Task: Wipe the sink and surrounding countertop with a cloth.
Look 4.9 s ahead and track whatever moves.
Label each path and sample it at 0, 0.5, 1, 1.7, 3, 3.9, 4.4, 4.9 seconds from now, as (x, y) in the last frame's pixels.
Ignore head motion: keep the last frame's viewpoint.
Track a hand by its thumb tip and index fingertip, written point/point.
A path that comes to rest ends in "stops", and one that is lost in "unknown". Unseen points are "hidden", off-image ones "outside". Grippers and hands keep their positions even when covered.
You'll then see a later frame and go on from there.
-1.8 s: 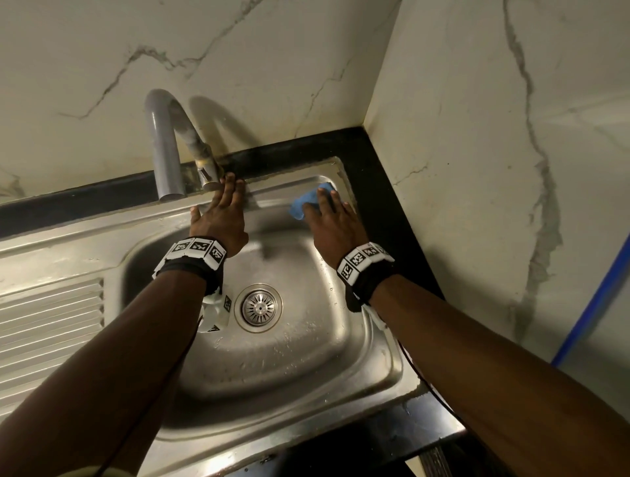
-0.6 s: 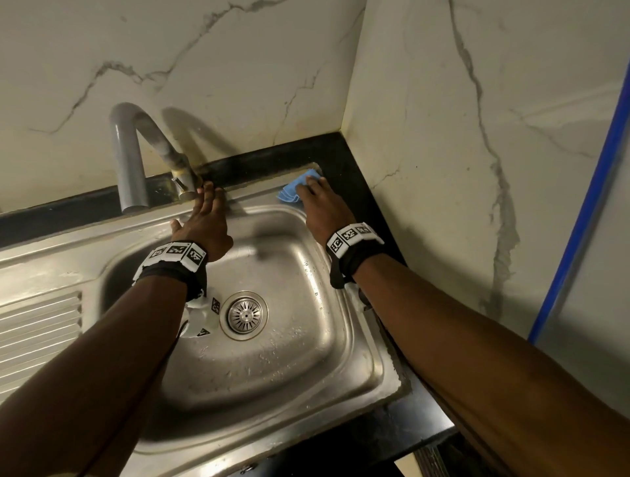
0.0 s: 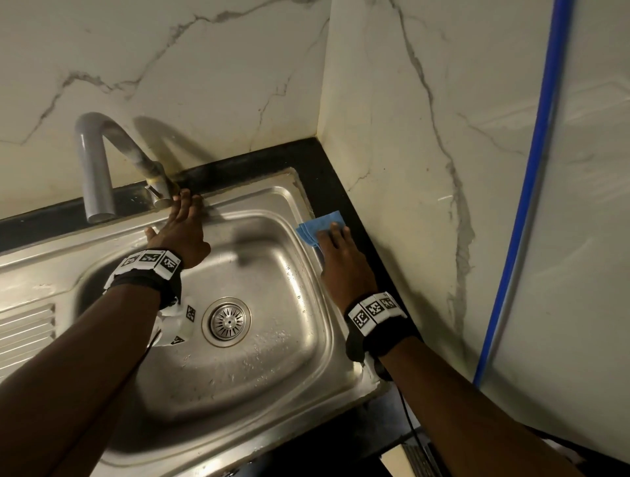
blue cleaning cloth: (321, 229) (321, 215) (333, 215) (313, 171) (223, 168) (306, 174) (279, 161) (223, 171)
right hand: (322, 259)/(321, 237) (322, 243)/(322, 218) (331, 241)/(331, 219) (313, 193)/(310, 177) (222, 191)/(217, 177) (308, 195)/(305, 179) (280, 184)/(273, 167) (228, 196)/(216, 178)

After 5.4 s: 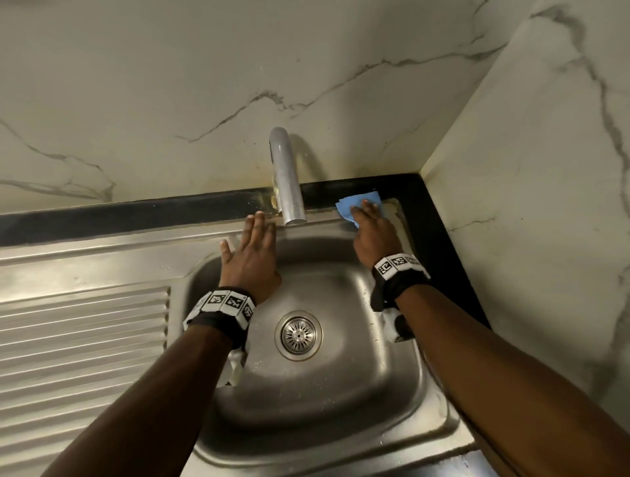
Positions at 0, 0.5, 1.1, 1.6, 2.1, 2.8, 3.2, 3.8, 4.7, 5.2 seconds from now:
blue cleaning cloth: (358, 208) (311, 219) (340, 232) (269, 243) (196, 254) (219, 218) (202, 212) (179, 211) (233, 201) (255, 224)
left hand: (271, 270)/(270, 220) (243, 272)/(237, 223) (202, 278)/(184, 238) (179, 288)/(157, 255) (152, 288)/(133, 262) (137, 288)/(120, 269) (142, 288)/(118, 263) stops
right hand: (364, 234)/(355, 210) (319, 245)/(304, 221) (334, 261)/(329, 234) (271, 270)/(262, 247) (194, 280)/(182, 260) (239, 243)/(216, 222) (201, 237)/(182, 218) (189, 230)/(168, 213) (245, 222)/(231, 203) (259, 252)/(247, 223)

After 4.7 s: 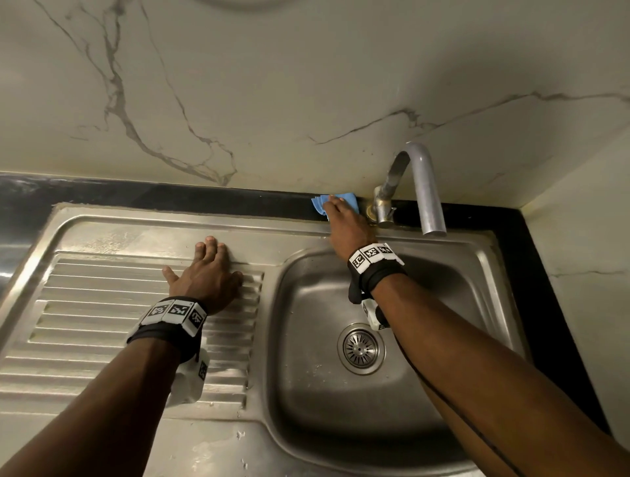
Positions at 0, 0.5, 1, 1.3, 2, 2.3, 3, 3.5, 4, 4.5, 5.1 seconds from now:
blue cleaning cloth: (335, 205) (351, 231) (284, 243) (278, 241) (371, 245) (375, 250) (317, 249) (275, 254) (247, 307) (238, 307) (242, 383)
left hand: (241, 272)/(223, 242) (241, 271)/(224, 245) (241, 271)/(223, 244) (241, 272)/(223, 243) (241, 276)/(226, 249) (240, 275)/(224, 248) (239, 272)/(223, 247) (238, 273)/(223, 243) (216, 317)/(213, 280) (185, 388)/(168, 343) outside/(159, 449)
right hand: (342, 226)/(331, 206) (350, 257)/(343, 228) (280, 270)/(270, 243) (288, 264)/(269, 243) (382, 272)/(371, 246) (374, 275)/(366, 249) (307, 275)/(301, 256) (267, 272)/(261, 254) (250, 334)/(235, 310) (232, 333)/(226, 305) (240, 423)/(225, 387)

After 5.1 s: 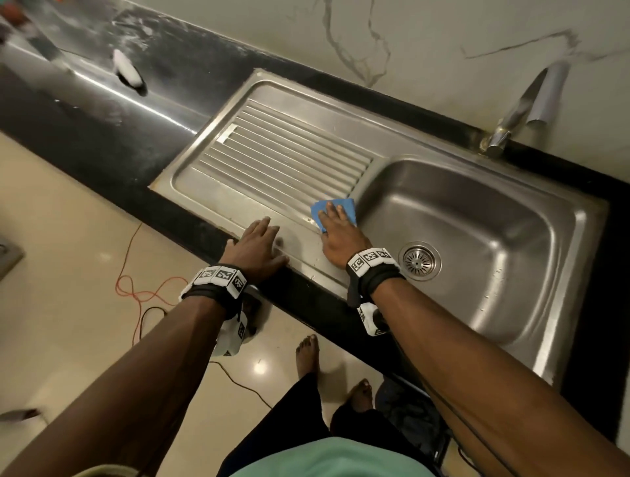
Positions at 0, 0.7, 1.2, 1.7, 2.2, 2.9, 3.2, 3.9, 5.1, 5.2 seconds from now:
blue cleaning cloth: (334, 213) (331, 209) (310, 221) (302, 207) (325, 170) (339, 190) (337, 172) (357, 150) (332, 224) (340, 215)
left hand: (286, 257)/(276, 223) (262, 275)/(245, 234) (262, 277)/(248, 252) (263, 276)/(249, 248) (262, 274)/(247, 238) stops
right hand: (324, 234)/(322, 213) (319, 230)/(317, 209) (304, 240)/(300, 218) (299, 229)/(294, 205) (319, 195)/(315, 167) (329, 212)/(330, 184) (327, 189)/(328, 168) (344, 165)/(346, 145) (323, 241)/(326, 217) (329, 233)/(336, 209)

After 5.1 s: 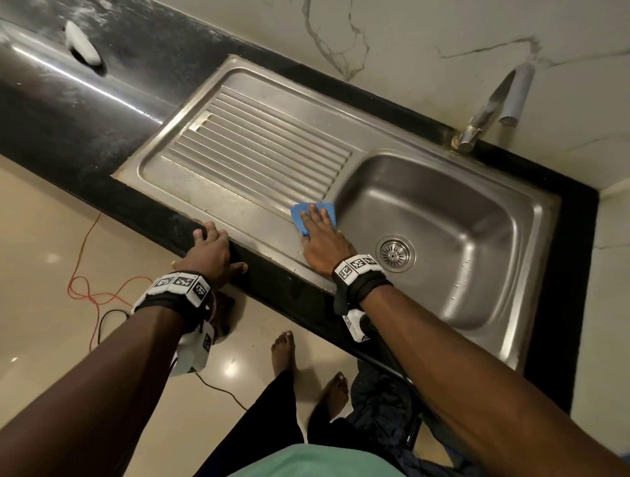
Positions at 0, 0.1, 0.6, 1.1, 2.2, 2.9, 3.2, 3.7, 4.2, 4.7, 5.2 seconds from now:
blue cleaning cloth: (313, 216) (321, 207) (350, 157) (343, 167) (304, 231) (250, 207) (256, 223) (300, 251) (310, 267) (265, 247) (245, 273)
left hand: (240, 270)/(222, 236) (240, 270)/(221, 235) (240, 270)/(221, 232) (241, 269)/(222, 232) (243, 268)/(224, 233) (243, 267)/(222, 233) (243, 268)/(222, 233) (243, 268)/(222, 232) (244, 268)/(225, 233) (226, 256)/(224, 233) (222, 275)/(225, 236)
right hand: (305, 234)/(307, 209) (311, 226)/(317, 201) (338, 167)/(347, 151) (333, 178)/(338, 167) (296, 248)/(293, 227) (244, 225)/(235, 208) (257, 243)/(243, 225) (297, 269)/(287, 248) (303, 286)/(297, 261) (251, 265)/(252, 240) (224, 301)/(229, 266)

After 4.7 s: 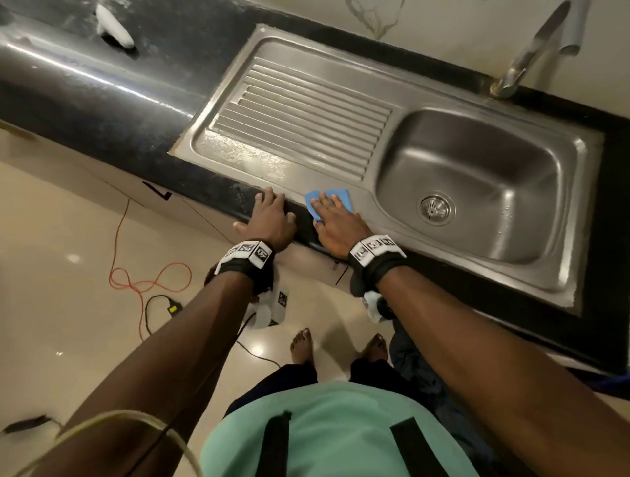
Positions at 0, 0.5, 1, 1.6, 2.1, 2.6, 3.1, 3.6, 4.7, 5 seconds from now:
blue cleaning cloth: (329, 204) (314, 229) (317, 215) (369, 260) (362, 224) (294, 183) (328, 196) (415, 230) (374, 220) (418, 239)
left hand: (292, 216)/(285, 196) (291, 234)/(288, 197) (300, 234)/(296, 202) (324, 259)/(331, 214) (324, 256)/(334, 219) (318, 239)/(326, 222) (325, 254)/(336, 219) (327, 256)/(335, 220) (323, 259)/(332, 228) (325, 262)/(335, 227)
right hand: (318, 221)/(314, 199) (299, 256)/(298, 224) (299, 246)/(301, 209) (353, 284)/(360, 252) (349, 235)/(347, 217) (289, 187)/(287, 187) (336, 196)/(334, 202) (430, 227)/(427, 236) (372, 232)/(372, 228) (423, 248)/(422, 244)

